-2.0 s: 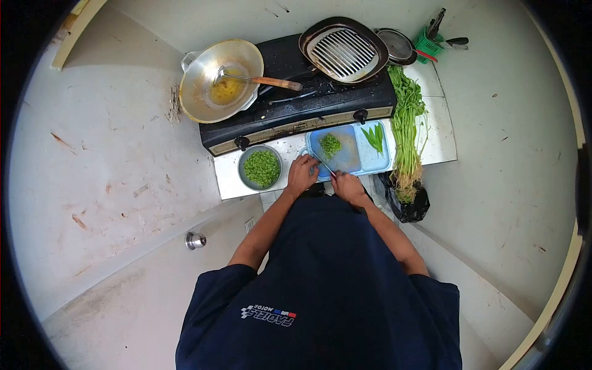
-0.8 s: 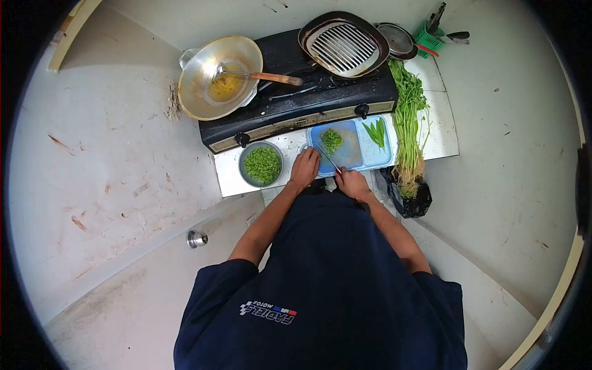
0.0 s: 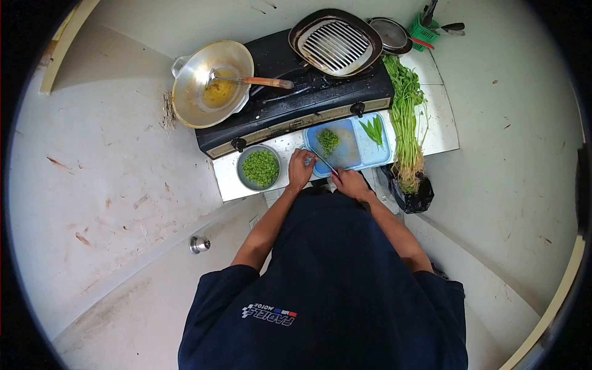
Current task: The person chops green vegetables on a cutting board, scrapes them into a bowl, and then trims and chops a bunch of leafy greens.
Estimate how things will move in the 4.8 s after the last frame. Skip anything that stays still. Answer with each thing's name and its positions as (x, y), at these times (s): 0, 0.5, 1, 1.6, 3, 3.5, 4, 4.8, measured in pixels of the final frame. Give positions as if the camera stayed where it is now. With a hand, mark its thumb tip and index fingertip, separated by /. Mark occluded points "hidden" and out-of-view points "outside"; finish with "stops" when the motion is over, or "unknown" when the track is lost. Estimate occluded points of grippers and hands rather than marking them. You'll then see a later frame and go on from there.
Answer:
left hand: (315, 159)/(313, 158) (315, 161)/(313, 159) (315, 162)/(313, 160) (314, 162)/(313, 161) (312, 171)/(319, 159) stops

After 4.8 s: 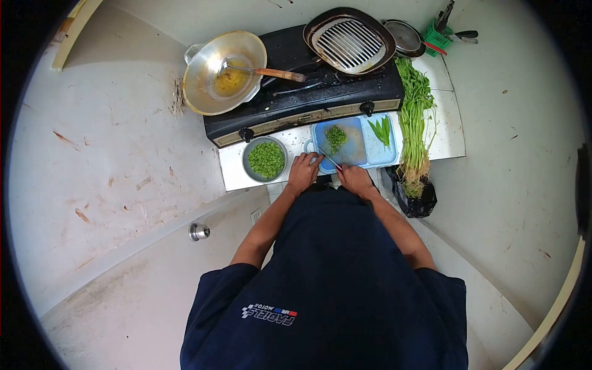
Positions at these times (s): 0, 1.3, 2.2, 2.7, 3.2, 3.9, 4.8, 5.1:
red-handled kitchen knife: (335, 164) (339, 152) (354, 152) (355, 156) (353, 156) (343, 165) (412, 173) (420, 173)
left hand: (316, 167)/(323, 156) (320, 158)/(321, 146) (339, 155)/(335, 141) (340, 164)/(338, 146) (335, 170)/(330, 149) (329, 169)/(329, 147) (374, 148)/(378, 139) (384, 143)/(390, 139)
right hand: (338, 172)/(346, 171) (349, 163)/(354, 159) (366, 158)/(367, 152) (367, 163)/(366, 156) (365, 165)/(365, 158) (354, 175)/(354, 168) (412, 183)/(414, 182) (419, 181)/(421, 181)

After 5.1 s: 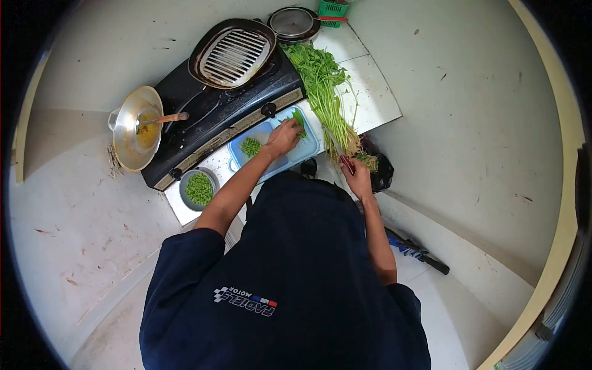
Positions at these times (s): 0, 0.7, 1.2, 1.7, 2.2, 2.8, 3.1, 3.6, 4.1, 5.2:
red-handled kitchen knife: (341, 154) (345, 149) (341, 149) (337, 145) (346, 134) (313, 102) (290, 108) (251, 124) (227, 135) (248, 149)
green chili pepper: (290, 124) (293, 130) (283, 125) (282, 123) (289, 139) (289, 140) (279, 156) (248, 169) (233, 182) (244, 166)
left hand: (297, 138)/(302, 131) (292, 127)/(293, 125) (292, 141)/(299, 136) (293, 141)/(298, 135) (292, 126)/(293, 127) (295, 138)/(298, 136) (284, 152)/(288, 152) (250, 166)/(253, 165) (213, 174)/(221, 165) (238, 169)/(239, 165)
right hand: (343, 163)/(346, 162) (346, 161)/(350, 159) (344, 161)/(347, 157) (339, 156)/(344, 153) (341, 144)/(342, 144) (305, 133)/(314, 128) (289, 142)/(296, 135) (253, 159)/(260, 151) (227, 170)/(233, 162) (254, 159)/(262, 160)

